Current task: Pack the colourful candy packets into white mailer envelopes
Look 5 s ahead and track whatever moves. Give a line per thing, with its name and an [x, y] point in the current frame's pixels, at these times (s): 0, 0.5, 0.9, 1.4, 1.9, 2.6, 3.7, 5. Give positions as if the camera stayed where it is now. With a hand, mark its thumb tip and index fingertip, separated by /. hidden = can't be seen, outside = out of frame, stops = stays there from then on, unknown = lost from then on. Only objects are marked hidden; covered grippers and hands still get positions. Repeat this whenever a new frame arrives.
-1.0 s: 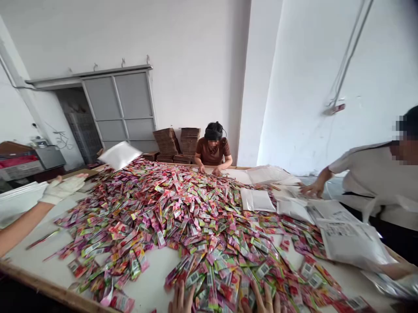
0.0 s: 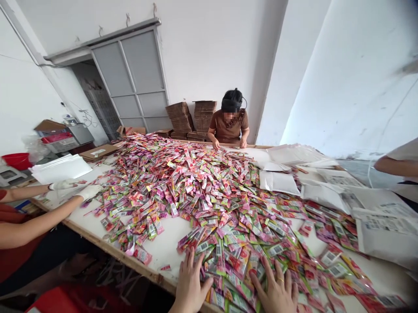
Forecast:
left hand: [208, 276]/[203, 253] [208, 276]/[203, 253] [208, 276]/[203, 252] [208, 276]/[203, 253] [207, 275]/[202, 253] [223, 225]/[213, 213] [211, 250]/[202, 232] [200, 239]/[201, 231]
right hand: [253, 273]/[265, 258] [254, 274]/[266, 259] [254, 274]/[266, 258] [254, 274]/[265, 258] [253, 273]/[265, 257] [253, 267]/[267, 254] [226, 248]/[227, 234] [254, 243]/[253, 233]

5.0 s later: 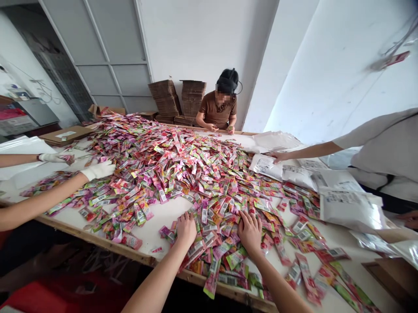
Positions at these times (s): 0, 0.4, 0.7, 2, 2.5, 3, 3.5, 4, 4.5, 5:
bunch of colourful candy packets: hidden hidden hidden hidden hidden hidden hidden hidden [230, 211] [201, 204]
right hand: [241, 221]/[240, 212] [241, 221]/[241, 212] [242, 221]/[240, 212] [241, 221]/[241, 212] [242, 222]/[240, 212] [245, 223]/[241, 212] [242, 222]/[242, 217] [244, 219]/[241, 220] [232, 214]/[231, 214] [198, 210]/[206, 203]

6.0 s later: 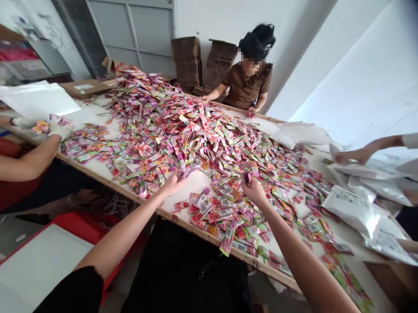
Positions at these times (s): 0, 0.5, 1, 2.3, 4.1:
bunch of colourful candy packets: [248, 178] [252, 174] [217, 171] [228, 186] [277, 191]
left hand: [189, 182]/[188, 179] [179, 172]/[179, 173] [180, 193]/[180, 189] [210, 181]/[210, 179] [218, 182]/[214, 173]
right hand: [237, 184]/[241, 184] [240, 182]/[244, 183] [215, 176]/[220, 173] [232, 199]/[226, 190] [268, 198]/[274, 197]

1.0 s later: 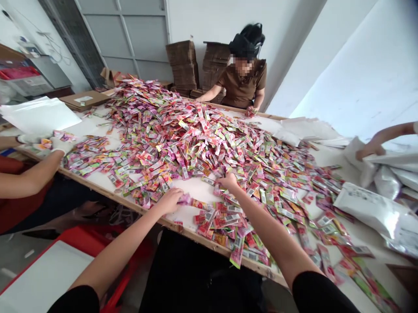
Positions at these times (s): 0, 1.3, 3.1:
bunch of colourful candy packets: [221, 177] [234, 191] [287, 196]
left hand: [184, 202]/[185, 197] [214, 187]/[215, 185] [223, 188]/[219, 179]
right hand: [219, 181]/[224, 177] [239, 205]/[232, 196] [277, 204]/[284, 201]

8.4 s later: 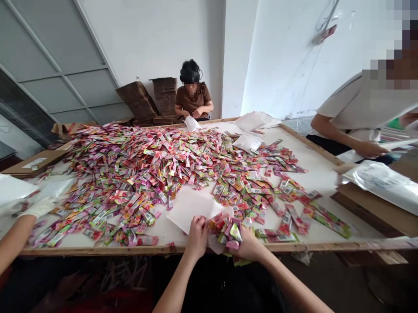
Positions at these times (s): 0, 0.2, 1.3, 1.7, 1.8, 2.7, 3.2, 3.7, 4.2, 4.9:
bunch of colourful candy packets: [227, 231] [225, 225] [224, 223] [224, 226] [223, 227] [222, 235] [216, 233] [219, 237] hidden hidden
white padded mailer: [194, 213] [188, 221] hidden hidden hidden [188, 211] [200, 198] [205, 205] [212, 212] [226, 224]
right hand: [229, 249]/[226, 234] [228, 242]/[227, 232] [224, 239]/[225, 229] unknown

